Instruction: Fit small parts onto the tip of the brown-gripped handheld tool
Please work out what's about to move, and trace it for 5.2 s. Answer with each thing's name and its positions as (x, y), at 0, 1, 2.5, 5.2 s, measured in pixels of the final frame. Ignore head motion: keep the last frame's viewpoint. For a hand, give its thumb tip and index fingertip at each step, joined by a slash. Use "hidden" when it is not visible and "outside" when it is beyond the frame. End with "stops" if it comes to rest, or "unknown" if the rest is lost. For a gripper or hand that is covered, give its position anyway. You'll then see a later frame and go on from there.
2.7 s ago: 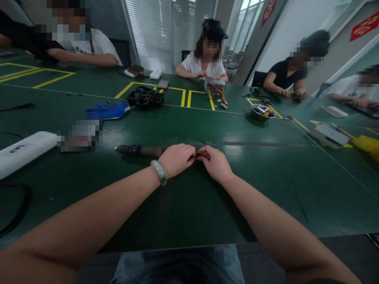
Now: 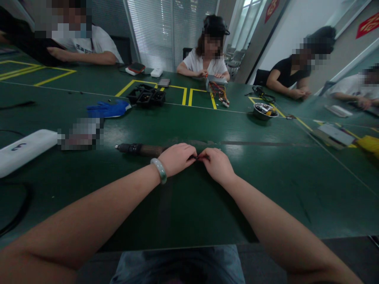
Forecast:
brown-gripped electric screwdriver with black cord: (155, 151) (156, 150) (156, 150) (302, 165)
left hand: (195, 160)/(196, 157) (197, 160)/(197, 158) (196, 160)/(195, 155) (197, 198)/(188, 195)
right hand: (202, 158)/(200, 159) (201, 159)/(200, 150) (201, 158)/(203, 160) (317, 170)/(325, 170)

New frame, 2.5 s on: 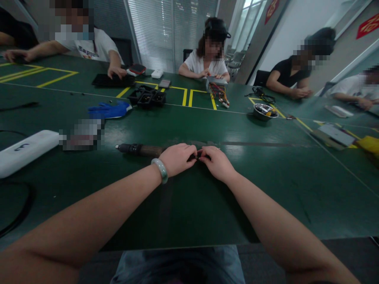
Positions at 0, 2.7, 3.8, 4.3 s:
brown-gripped electric screwdriver with black cord: (156, 151) (302, 166) (183, 143) (181, 142)
left hand: (196, 160)/(195, 156) (197, 198)/(188, 195) (201, 183)/(197, 178) (192, 152)/(190, 135)
right hand: (201, 158)/(203, 160) (317, 170)/(325, 170) (203, 136)/(207, 127) (227, 165)/(231, 157)

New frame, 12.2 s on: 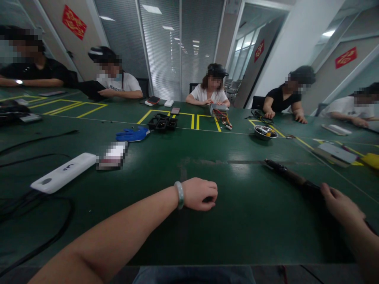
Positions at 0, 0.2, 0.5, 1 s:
brown-gripped electric screwdriver with black cord: (297, 179) (274, 170) (249, 160) (182, 168)
left hand: (214, 206)/(213, 202) (215, 207)/(213, 202) (216, 207)/(218, 201) (215, 174)/(216, 156)

